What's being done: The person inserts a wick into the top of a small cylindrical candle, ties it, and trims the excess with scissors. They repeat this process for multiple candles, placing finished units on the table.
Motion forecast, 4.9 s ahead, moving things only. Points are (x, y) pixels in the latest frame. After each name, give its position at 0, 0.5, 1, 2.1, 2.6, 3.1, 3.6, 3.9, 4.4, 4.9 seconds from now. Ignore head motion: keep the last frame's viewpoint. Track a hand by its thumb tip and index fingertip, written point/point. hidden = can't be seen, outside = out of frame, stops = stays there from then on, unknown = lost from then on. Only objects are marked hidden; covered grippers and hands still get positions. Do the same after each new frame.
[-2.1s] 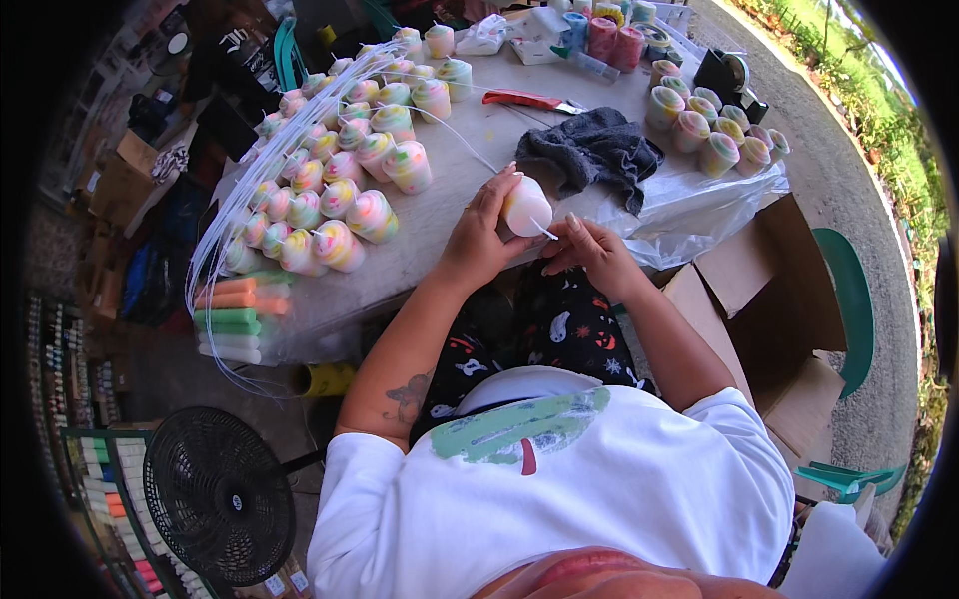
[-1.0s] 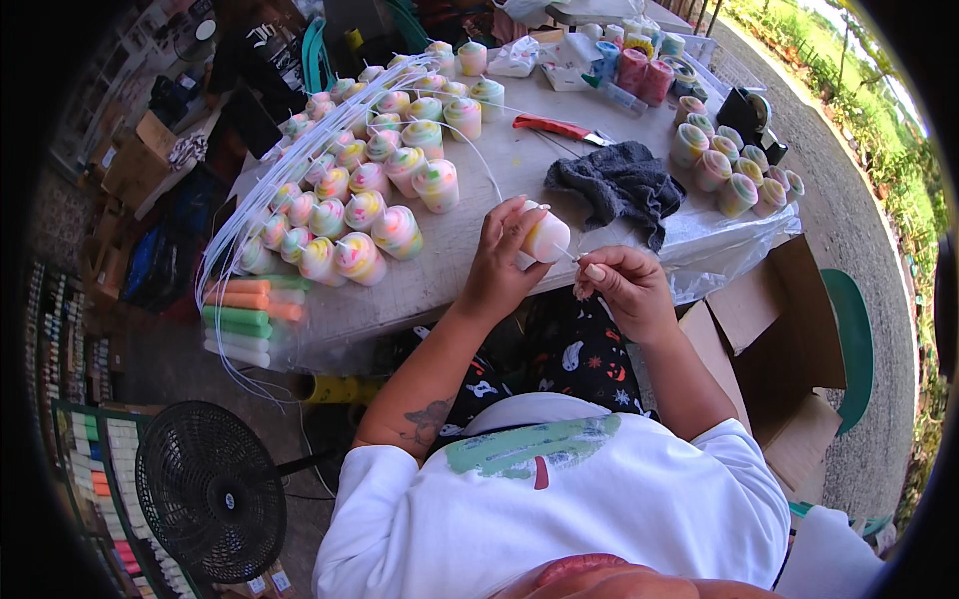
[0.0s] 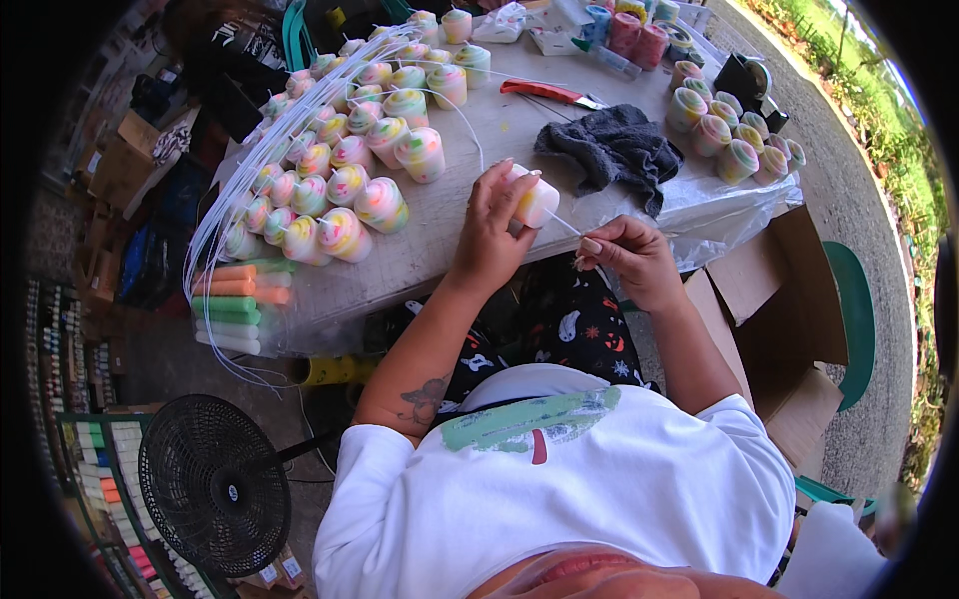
pastel swirl candle: (532, 199) (537, 207) (559, 227) (567, 240) (567, 235) (560, 237) (555, 237) (550, 237) (482, 198) (493, 200)
long white wick string: (475, 138) (471, 138) (470, 159) (470, 174) (466, 162) (478, 149) (482, 142) (486, 136) (491, 115) (486, 116)
dark gray cloth: (611, 150) (611, 150) (611, 150) (611, 150) (611, 150) (611, 150) (611, 150) (611, 150) (609, 151) (570, 145)
left hand: (534, 225)/(537, 177) (546, 237)/(542, 181) (573, 255)/(572, 188) (581, 273)/(573, 198) (581, 265)/(581, 192) (565, 264)/(563, 193) (556, 266)/(554, 200) (558, 262)/(547, 198) (519, 214)/(473, 169) (523, 215)/(483, 169)
right hand: (595, 244)/(589, 242) (590, 238)/(585, 227) (598, 235)/(594, 227) (603, 250)/(598, 240) (608, 247)/(600, 238) (588, 234)/(575, 207) (577, 234)/(567, 212) (568, 235)/(561, 214) (622, 120)/(639, 116) (613, 109)/(615, 106)

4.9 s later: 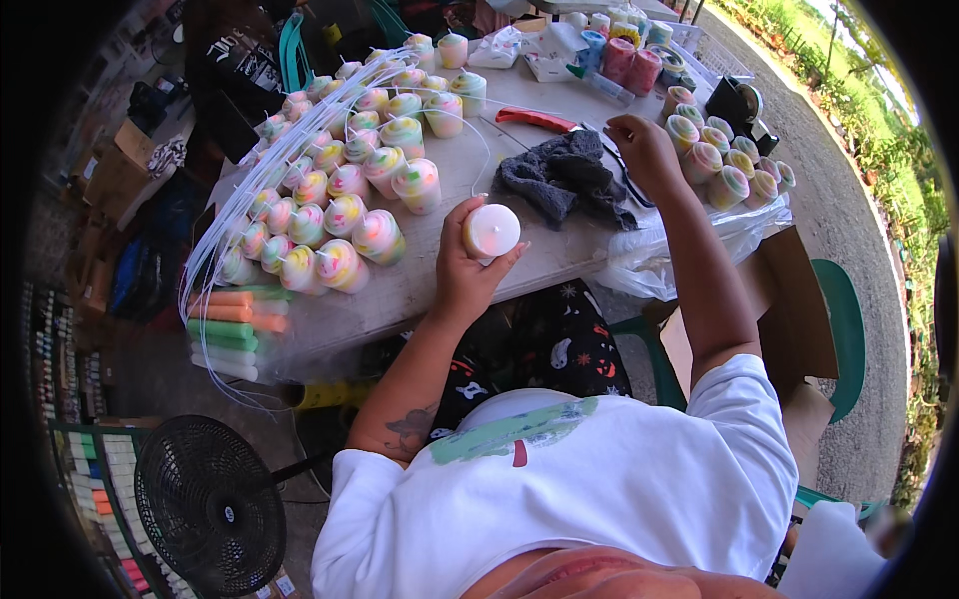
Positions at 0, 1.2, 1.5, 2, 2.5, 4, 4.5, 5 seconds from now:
pastel swirl candle: (490, 232) (531, 230) (544, 226) (520, 230) (484, 221) (485, 222) (453, 136) (456, 136)
long white wick string: (484, 147) (485, 159) (494, 159) (490, 151) (471, 158) (258, 274) (369, 245) (560, 188)
black-handled scissors: (629, 180) (817, 291) (705, 256) (732, 214) (612, 262) (646, 169) stops
left hand: (519, 247)/(480, 201) (542, 254)/(524, 199) (545, 256)/(528, 196) (512, 242)/(539, 217) (471, 243)/(499, 206) (279, 294)/(277, 277) (351, 343)/(341, 330) (427, 313)/(424, 305)
right hand: (608, 138)/(610, 134) (707, 278)/(722, 229) (672, 286)/(692, 236) (668, 232)/(674, 204) (600, 308)/(613, 278) (512, 257)/(531, 174) (448, 164)/(452, 138) (777, 36)/outside

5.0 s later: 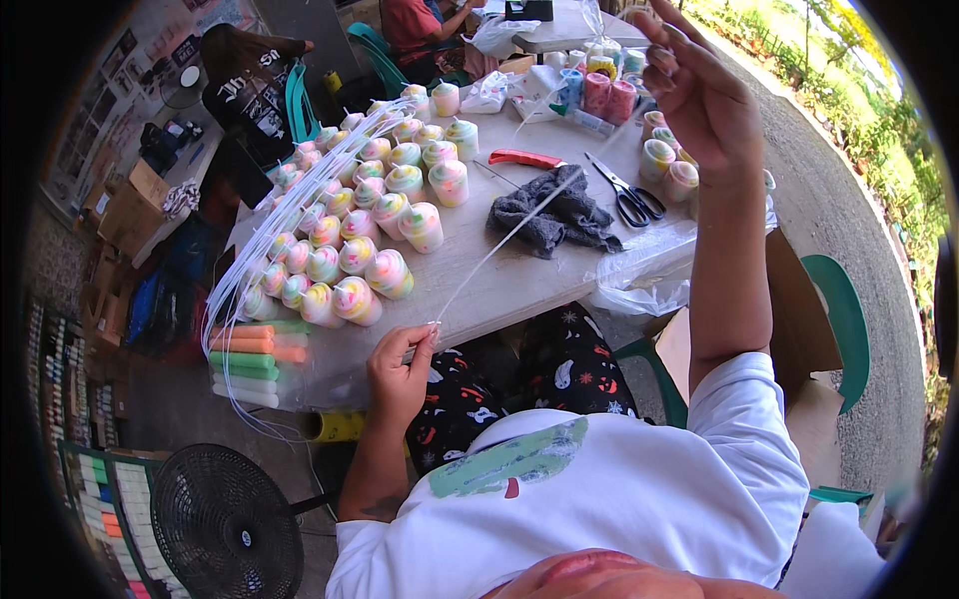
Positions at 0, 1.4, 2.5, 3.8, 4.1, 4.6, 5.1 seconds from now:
pastel swirl candle: (655, 124) (647, 122) (482, 247) (464, 250) (473, 237) (495, 224) (505, 233)
long white wick string: (524, 220) (695, 298) (589, 263) (585, 376) stops
dark gray cloth: (553, 211) (553, 211) (553, 211) (553, 211) (532, 205) (534, 202) (549, 205)
left hand: (430, 343)/(427, 336) (641, 141)/(649, 109) (443, 234)/(488, 222) (447, 236)/(455, 232) (447, 223)/(464, 220) (485, 206)/(482, 205) (503, 222)/(496, 215)
right hand: (697, 46)/(653, 8) (701, 292)/(695, 284) (620, 274)/(618, 262) (599, 174)/(601, 170) (557, 220)/(563, 196) (535, 208)/(527, 201) (505, 199)/(501, 202)

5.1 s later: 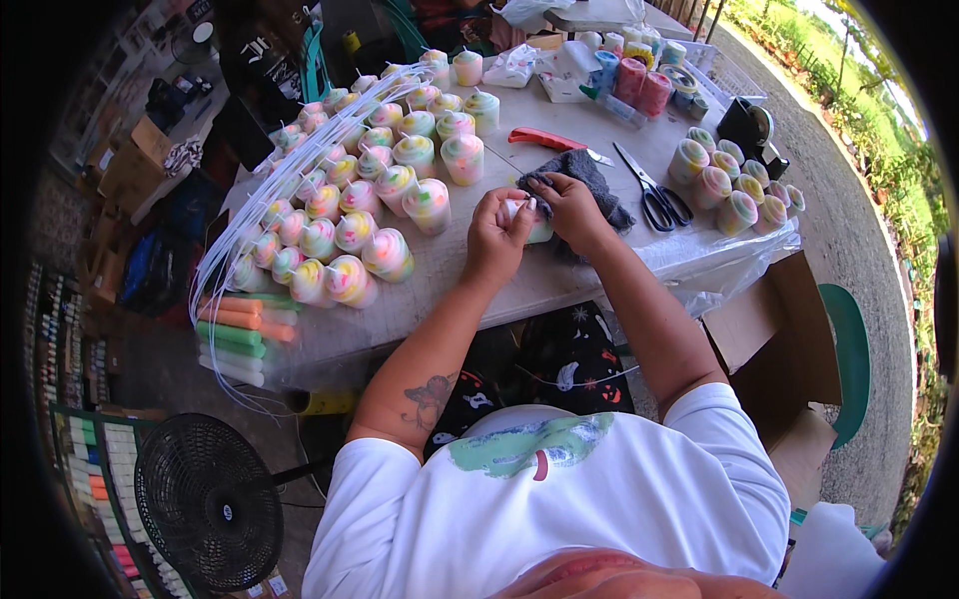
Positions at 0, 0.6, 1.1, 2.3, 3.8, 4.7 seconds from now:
pastel swirl candle: (529, 220) (525, 215) (511, 209) (516, 212) (477, 254) (465, 260)
long white wick string: (584, 383) (584, 383) (584, 383) (639, 367) (542, 358) (570, 262)
left hand: (527, 207)/(520, 198) (537, 212)/(522, 199) (503, 184)/(496, 188) (537, 218)/(490, 178) (515, 340)/(515, 338) (426, 236)/(486, 242)
right hand: (532, 182)/(527, 184) (538, 189)/(525, 185) (550, 187)/(536, 167) (541, 371)/(547, 353) (558, 372)/(555, 367) (599, 272)/(596, 261)

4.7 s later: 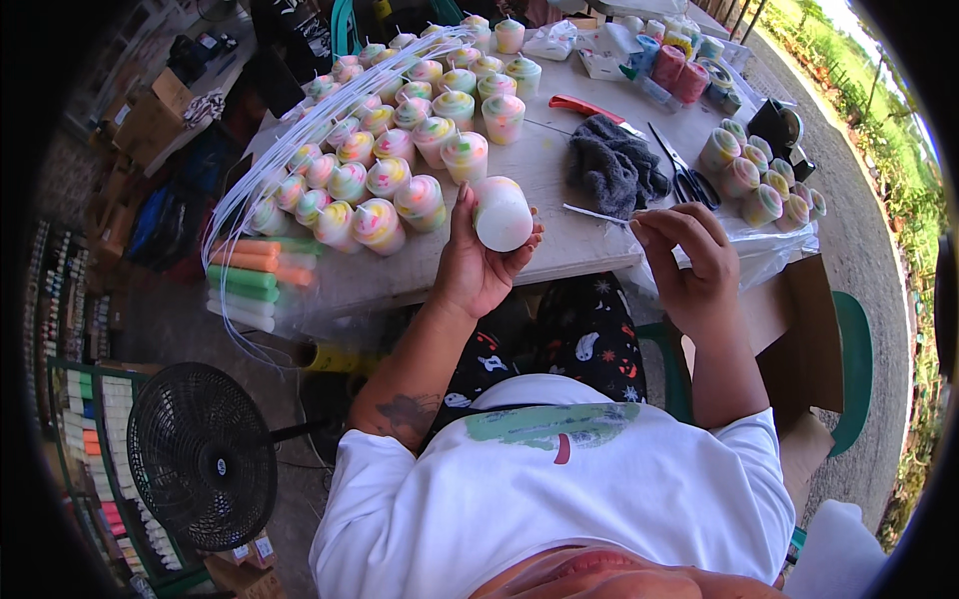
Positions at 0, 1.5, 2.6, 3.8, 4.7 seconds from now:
pastel swirl candle: (501, 213) (527, 233) (555, 244) (551, 224) (552, 225)
long white wick string: (611, 219) (589, 251) (591, 248) (644, 209) (641, 214)
left hand: (463, 184)/(521, 197) (529, 255)/(527, 200) (545, 270)/(562, 210) (525, 191)/(554, 202) (524, 191)/(552, 200)
right hand: (638, 232)/(637, 220) (614, 265)/(615, 251) (603, 256)/(599, 242) (580, 299)/(575, 276) (576, 309)/(577, 296)

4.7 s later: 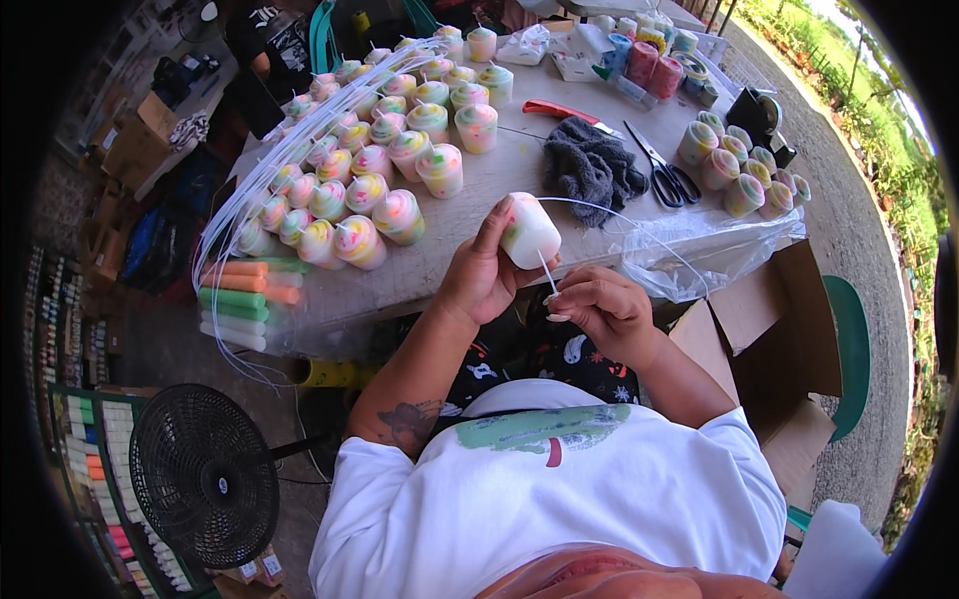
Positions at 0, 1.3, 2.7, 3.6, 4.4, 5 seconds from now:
pastel swirl candle: (529, 231) (528, 226) (545, 236) (547, 239) (545, 235) (532, 224)
long white wick string: (614, 214) (621, 237) (665, 272) (672, 279) (507, 187) (610, 246)
black-handled scissors: (664, 171) (664, 171) (664, 171) (664, 171) (664, 171) (696, 184)
left hand: (498, 200)/(528, 207) (491, 198)/(525, 206) (511, 208)/(548, 211) (520, 215)/(548, 208) (524, 211)/(546, 206) (493, 186)/(526, 186)
right hand: (556, 313)/(555, 301) (576, 282)/(579, 267) (583, 267)/(583, 257) (585, 268)/(583, 260) (585, 231)/(590, 216) (699, 204)/(694, 198)

